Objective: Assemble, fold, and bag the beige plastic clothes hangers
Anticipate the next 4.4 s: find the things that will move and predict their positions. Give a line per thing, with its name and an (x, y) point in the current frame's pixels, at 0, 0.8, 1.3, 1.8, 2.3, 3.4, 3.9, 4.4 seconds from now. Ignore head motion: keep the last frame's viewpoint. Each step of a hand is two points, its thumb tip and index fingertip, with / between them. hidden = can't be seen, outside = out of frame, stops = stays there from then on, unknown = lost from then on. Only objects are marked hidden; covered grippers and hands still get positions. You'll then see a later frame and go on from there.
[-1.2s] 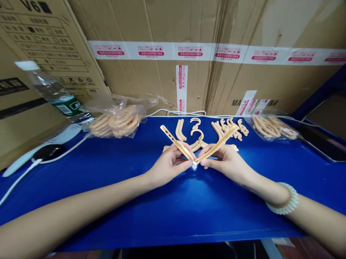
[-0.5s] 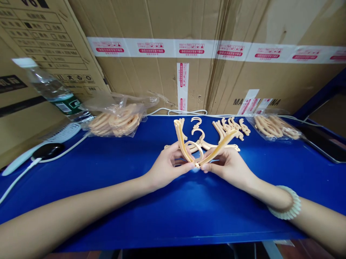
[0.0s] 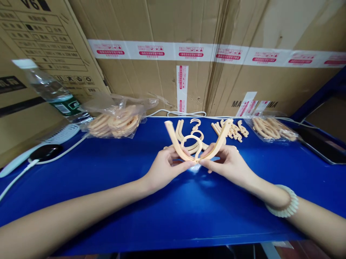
beige plastic folding hanger: (196, 157) (201, 138) (201, 145) (203, 143) stops
left hand: (196, 163)/(188, 156) (173, 140)/(169, 136) (174, 158)/(171, 155) (178, 153)/(177, 152) (177, 152)/(176, 149) (172, 140)/(170, 141) stops
right hand: (198, 163)/(201, 160) (233, 145)/(237, 144) (233, 158)/(230, 148) (232, 155)/(233, 148) (232, 153)/(231, 145) (249, 151)/(254, 151) stops

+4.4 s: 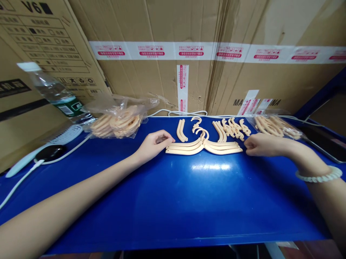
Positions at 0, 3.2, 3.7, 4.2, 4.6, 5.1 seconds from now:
left hand: (174, 140)/(173, 141) (178, 130)/(184, 129) (174, 134)/(181, 134) (175, 134)/(181, 134) (177, 135)/(181, 137) (180, 135)/(184, 138)

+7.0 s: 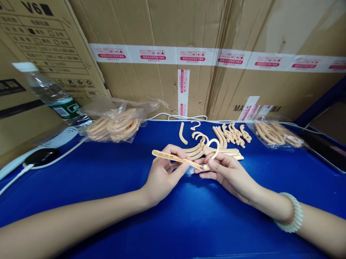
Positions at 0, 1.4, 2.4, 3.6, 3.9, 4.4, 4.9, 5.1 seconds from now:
beige plastic hanger arm: (177, 160) (181, 164) (177, 155) (178, 156) (175, 154) (174, 153) (180, 155) (182, 157)
beige plastic hanger hook: (213, 149) (217, 152) (190, 150) (190, 150) (188, 149) (184, 150) (192, 162) (192, 164)
beige plastic hanger arm: (219, 135) (219, 135) (219, 135) (217, 135) (217, 135) (221, 128) (220, 152) (220, 155)
left hand: (189, 161)/(184, 160) (194, 168)/(187, 167) (200, 172)/(189, 161) (201, 171)/(189, 161) (200, 168)/(188, 159) (199, 165)/(186, 156) (201, 172)/(190, 162) (202, 177)/(191, 164)
right hand: (207, 160)/(203, 162) (206, 163)/(209, 166) (220, 143)/(216, 145) (221, 146)/(216, 147) (222, 138)/(218, 138) (219, 149)/(219, 144) (204, 173)/(204, 169) (204, 176)/(203, 172)

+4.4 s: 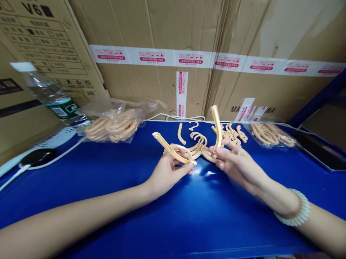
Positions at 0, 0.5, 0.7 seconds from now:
beige plastic hanger arm: (172, 153) (178, 155) (181, 156)
beige plastic hanger hook: (183, 150) (190, 161) (190, 163)
beige plastic hanger arm: (218, 128) (217, 151) (217, 153)
left hand: (196, 164)/(184, 155) (199, 171)/(188, 161) (199, 175)/(189, 163)
right hand: (215, 148)/(216, 144) (202, 171)/(201, 168) (201, 174)/(201, 170)

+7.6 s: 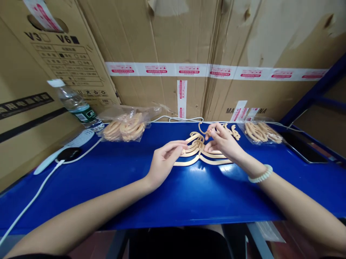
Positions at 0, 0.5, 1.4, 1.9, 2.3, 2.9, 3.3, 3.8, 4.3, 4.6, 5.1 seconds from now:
beige plastic hanger arm: (187, 142) (182, 150) (173, 168) (176, 166) (176, 162) (176, 160) (175, 159) (174, 159) (172, 160) (177, 155) (179, 159)
beige plastic hanger hook: (203, 129) (212, 139) (202, 151) (206, 152) (206, 155) (190, 152) (190, 148) (186, 152) (186, 157) (188, 158) (190, 159)
beige plastic hanger arm: (214, 133) (214, 133) (214, 133) (214, 133) (214, 133) (214, 133) (212, 134) (206, 131) (209, 140) (207, 144) (206, 145)
left hand: (185, 146)/(189, 146) (196, 160)/(191, 154) (193, 165)/(188, 167) (196, 165)/(189, 166) (196, 164)/(190, 160) (197, 166)/(190, 162) (196, 164)/(189, 160) (195, 163)/(189, 157) (194, 162)/(187, 156) (194, 165)/(188, 157) (195, 165)/(191, 160)
right hand: (207, 131)/(209, 132) (204, 149)/(205, 144) (196, 159)/(197, 161) (194, 159)/(199, 161) (194, 159)/(198, 163) (216, 140)/(212, 141) (217, 137)/(211, 137) (219, 128)/(215, 126) (198, 154)/(198, 151) (196, 161)/(196, 161) (195, 164)/(196, 162)

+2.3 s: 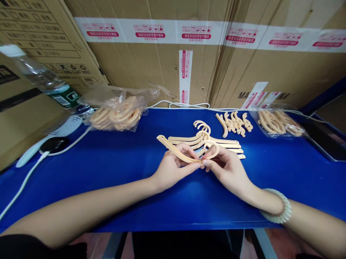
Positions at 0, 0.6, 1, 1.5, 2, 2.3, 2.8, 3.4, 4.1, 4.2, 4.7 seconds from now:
beige plastic hanger arm: (178, 153) (178, 151) (176, 150) (175, 150) (174, 151) (179, 146) (181, 150) (181, 148) (174, 138) (172, 136) (180, 149)
beige plastic hanger hook: (212, 149) (194, 146) (194, 141) (189, 145) (189, 150) (191, 151) (194, 152) (195, 146) (216, 126) (206, 115) (206, 128)
beige plastic hanger arm: (224, 125) (224, 124) (223, 124) (217, 122) (221, 134) (218, 139) (216, 140) (215, 143) (239, 144) (233, 142) (229, 149)
left hand: (202, 164)/(194, 158) (204, 166)/(195, 160) (202, 163)/(193, 158) (200, 162)/(193, 155) (199, 161)/(191, 153) (199, 164)/(192, 155) (201, 165)/(195, 157) (202, 166)/(192, 159) (182, 136)/(175, 137) (177, 132)/(171, 133) (177, 147)/(173, 144)
right hand: (200, 158)/(205, 162) (226, 132)/(220, 133) (227, 129)/(220, 129) (235, 119)/(229, 116) (206, 153)/(205, 148) (203, 161)/(203, 159) (202, 165)/(202, 162) (201, 165)/(202, 161) (230, 152)/(228, 145) (233, 146)/(230, 141) (241, 154)/(242, 154)

